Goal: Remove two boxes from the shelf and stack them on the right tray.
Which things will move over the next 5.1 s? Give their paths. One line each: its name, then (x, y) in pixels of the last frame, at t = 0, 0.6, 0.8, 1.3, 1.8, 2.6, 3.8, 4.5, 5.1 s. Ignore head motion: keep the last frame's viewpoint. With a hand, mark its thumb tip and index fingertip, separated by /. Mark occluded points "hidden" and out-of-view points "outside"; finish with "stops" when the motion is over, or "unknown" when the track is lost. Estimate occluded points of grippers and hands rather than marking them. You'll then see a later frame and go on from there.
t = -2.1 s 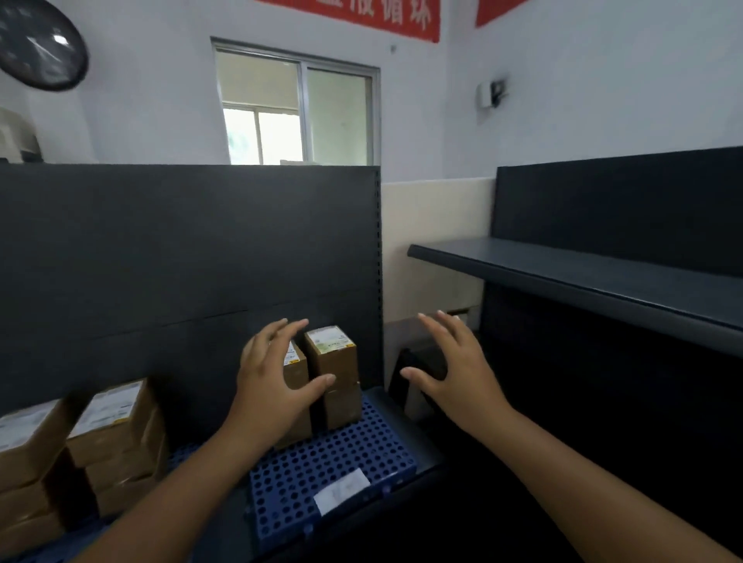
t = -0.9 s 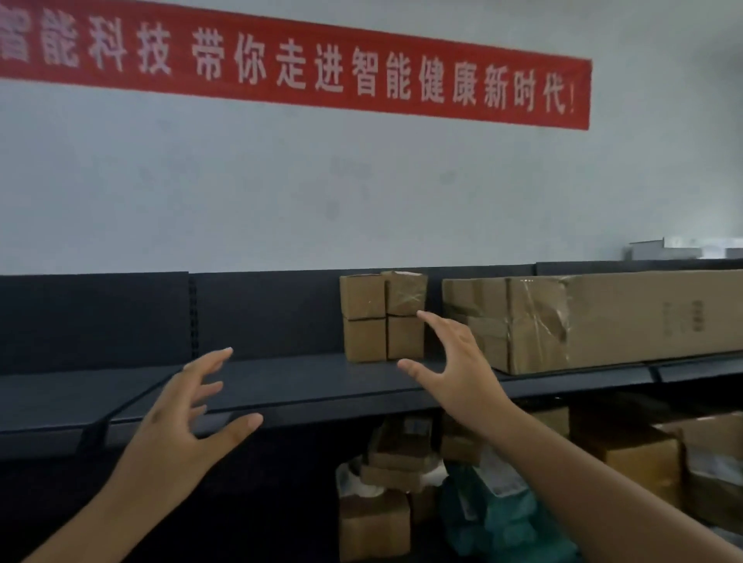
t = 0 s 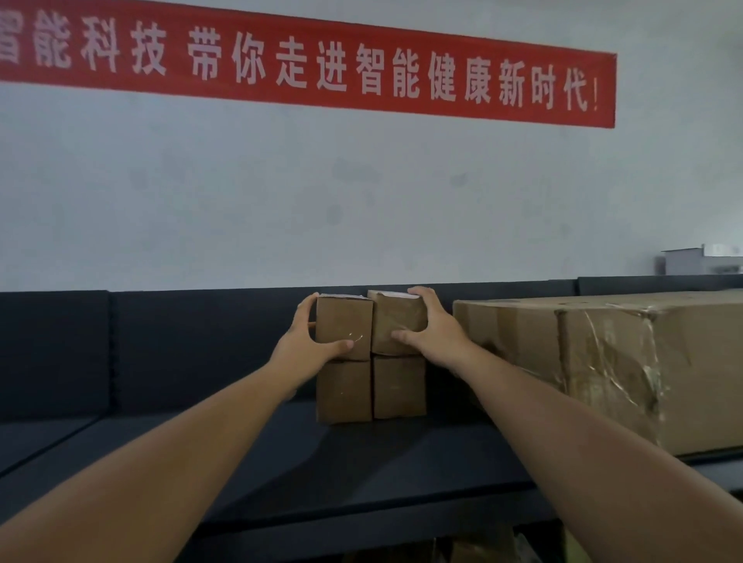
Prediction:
small cardboard box with white label: (345, 326) (164, 424) outside hidden hidden hidden hidden hidden hidden
small cardboard box with white label: (397, 323) (305, 376) (38, 516) hidden hidden hidden hidden hidden hidden
left hand: (354, 340)/(317, 289) (190, 465)/(116, 360) outside unknown
right hand: (392, 330)/(407, 291) (292, 432)/(326, 328) outside/(75, 447) unknown

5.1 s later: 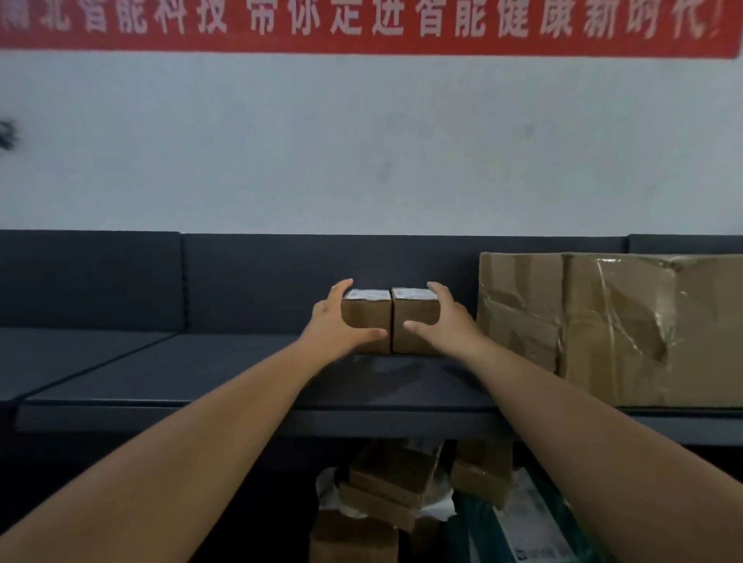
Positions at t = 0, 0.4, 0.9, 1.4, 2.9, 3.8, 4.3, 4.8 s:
small cardboard box with white label: (367, 320) (356, 314) outside hidden hidden hidden hidden hidden
small cardboard box with white label: (416, 320) (408, 315) (142, 381) hidden outside outside outside outside
left hand: (384, 332)/(350, 277) (360, 327)/(346, 281) (40, 462)/outside unknown
right hand: (404, 322)/(429, 281) (405, 322)/(417, 283) (155, 428)/(179, 338) outside outside outside outside outside

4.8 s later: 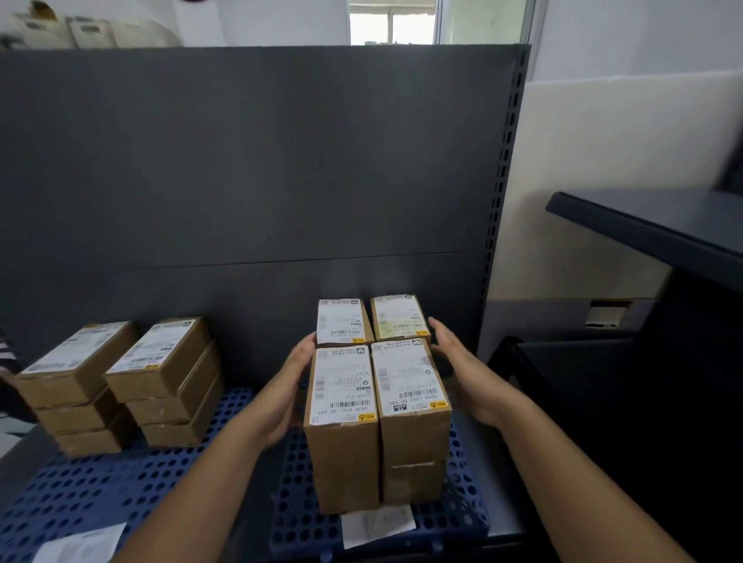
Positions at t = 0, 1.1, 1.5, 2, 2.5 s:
stack of three flat cardboard boxes: (81, 389) (81, 389) (81, 389) (81, 389) (108, 386)
left hand: (316, 338)/(327, 330) (245, 409)/(210, 340) (86, 449)/(49, 386) (38, 447)/outside (68, 456)/(74, 388)
right hand: (434, 323)/(425, 314) (372, 377)/(378, 316) (215, 398)/(225, 327) (172, 412)/(160, 353) (189, 419)/(168, 357)

